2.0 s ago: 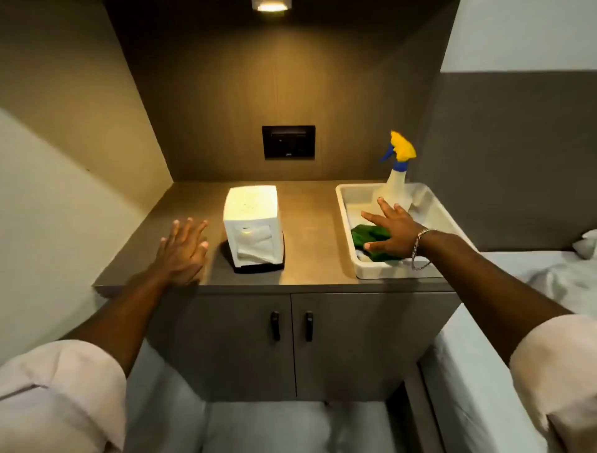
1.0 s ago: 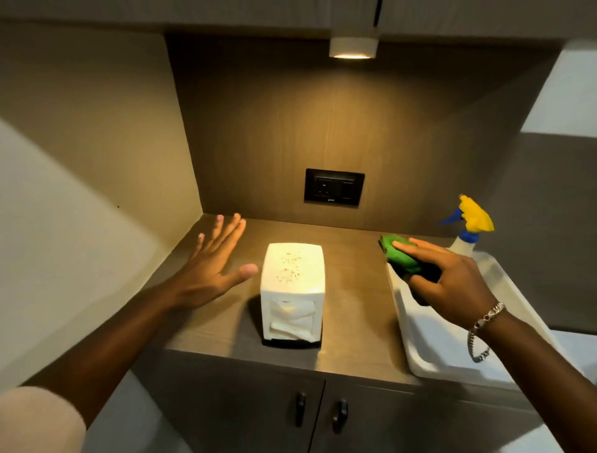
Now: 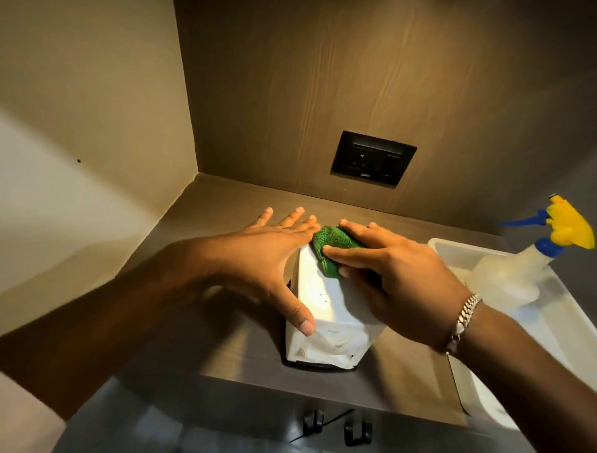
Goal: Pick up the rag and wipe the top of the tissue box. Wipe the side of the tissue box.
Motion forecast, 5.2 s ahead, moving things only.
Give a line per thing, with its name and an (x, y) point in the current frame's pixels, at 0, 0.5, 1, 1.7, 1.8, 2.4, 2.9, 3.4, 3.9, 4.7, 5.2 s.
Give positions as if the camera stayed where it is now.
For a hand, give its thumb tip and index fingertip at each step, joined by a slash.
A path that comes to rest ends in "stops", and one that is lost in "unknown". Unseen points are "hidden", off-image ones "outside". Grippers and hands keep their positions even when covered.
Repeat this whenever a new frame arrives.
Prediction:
green cleaning rag: (334, 250) (336, 264) (351, 249) (382, 238) (393, 289) (408, 338) (386, 322) (379, 340) (393, 332) (348, 359) (342, 423)
left hand: (313, 322)/(324, 220) (315, 323)/(326, 223) (317, 322)/(331, 223) (324, 329)/(334, 229) (326, 328)/(337, 231) (351, 353)/(390, 266) (358, 277)/(372, 240) (362, 281)/(371, 240) (352, 269)/(369, 241) (359, 275)/(368, 241) (361, 281)/(362, 244)
right hand: (341, 272)/(317, 245) (349, 292)/(315, 260) (356, 266)/(329, 240) (379, 256)/(368, 228) (394, 272)/(381, 249) (404, 333)/(412, 305) (380, 318)/(384, 284) (365, 343)/(380, 305) (369, 332)/(369, 299) (320, 386)/(323, 356) (345, 434)/(341, 412)

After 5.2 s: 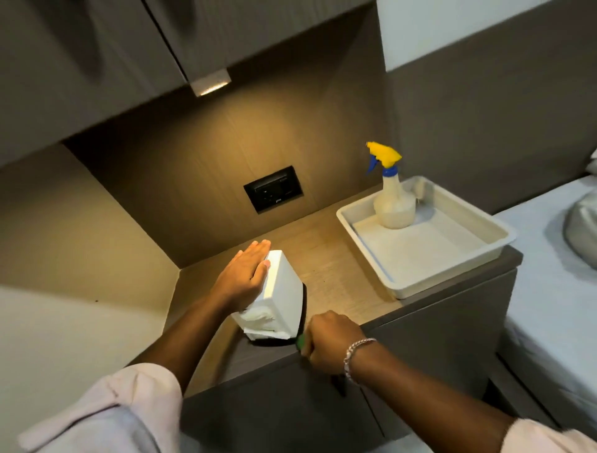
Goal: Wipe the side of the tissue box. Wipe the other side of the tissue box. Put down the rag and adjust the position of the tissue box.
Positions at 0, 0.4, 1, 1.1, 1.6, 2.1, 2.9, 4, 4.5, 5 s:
green cleaning rag: (302, 344) (269, 279) (320, 326) (329, 322) (351, 301) (315, 296) (270, 318) (368, 239) (384, 244) (395, 227)
white tissue box: (272, 299) (272, 299) (267, 300) (267, 298) (280, 291) (281, 291) (281, 291) (281, 291) (281, 291) (281, 281)
left hand: (269, 262)/(269, 243) (259, 258)/(262, 243) (267, 299)/(273, 250) (274, 293)/(268, 247) (299, 244)/(262, 267) (286, 259)/(286, 232) (286, 262)/(303, 236) (289, 262)/(290, 231) (304, 265)/(285, 232) (296, 282)/(254, 285)
right hand: (309, 349)/(306, 341) (276, 278)/(268, 249) (316, 329)/(303, 294) (318, 322)/(309, 287) (323, 306)/(329, 273) (305, 292)/(317, 265) (293, 328)/(292, 303) (380, 236)/(370, 215) (389, 280)/(373, 243) (277, 223)/(279, 238)

